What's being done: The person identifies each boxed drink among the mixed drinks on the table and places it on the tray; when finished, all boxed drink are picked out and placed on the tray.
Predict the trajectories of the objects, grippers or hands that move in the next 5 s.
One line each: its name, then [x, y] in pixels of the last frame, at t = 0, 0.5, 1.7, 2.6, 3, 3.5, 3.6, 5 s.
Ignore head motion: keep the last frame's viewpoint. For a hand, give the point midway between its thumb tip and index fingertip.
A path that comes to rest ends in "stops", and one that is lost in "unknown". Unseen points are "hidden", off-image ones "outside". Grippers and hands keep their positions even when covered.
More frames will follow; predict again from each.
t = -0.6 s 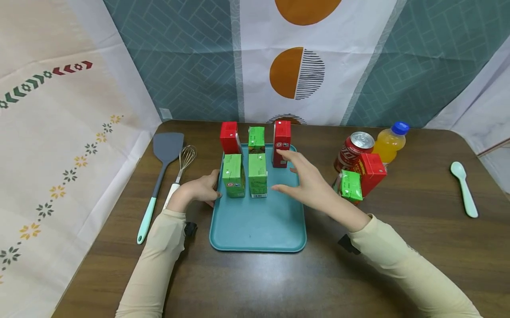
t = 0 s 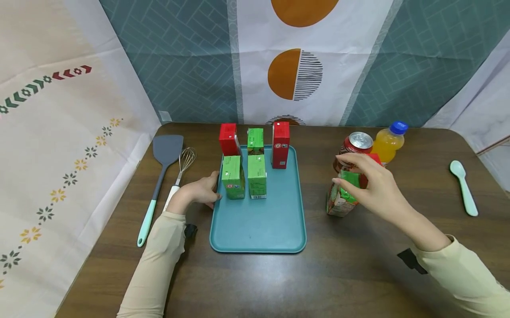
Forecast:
red drink carton: [371, 166] [368, 173] [372, 176] [399, 166] [404, 150] [358, 149] [347, 150] [283, 174]
right hand: [335, 171] [357, 168] [371, 171] [407, 154] [423, 141] [372, 136] [358, 139] [279, 163]

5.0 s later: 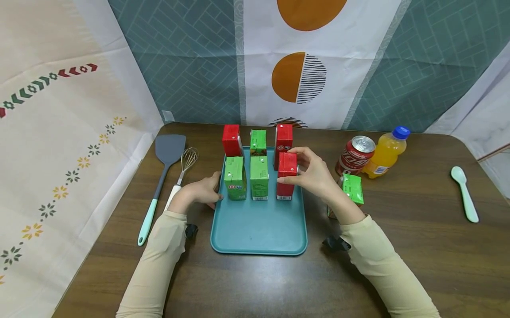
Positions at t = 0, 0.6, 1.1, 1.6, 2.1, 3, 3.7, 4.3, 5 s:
patterned juice carton with bright green top: [348, 193] [348, 193] [348, 193] [347, 197] [346, 197] [329, 203] [278, 218] [242, 215] [235, 211]
right hand: [282, 165] [298, 161] [320, 183] [335, 189] [341, 192] [319, 199] [265, 216] [227, 215] [222, 211]

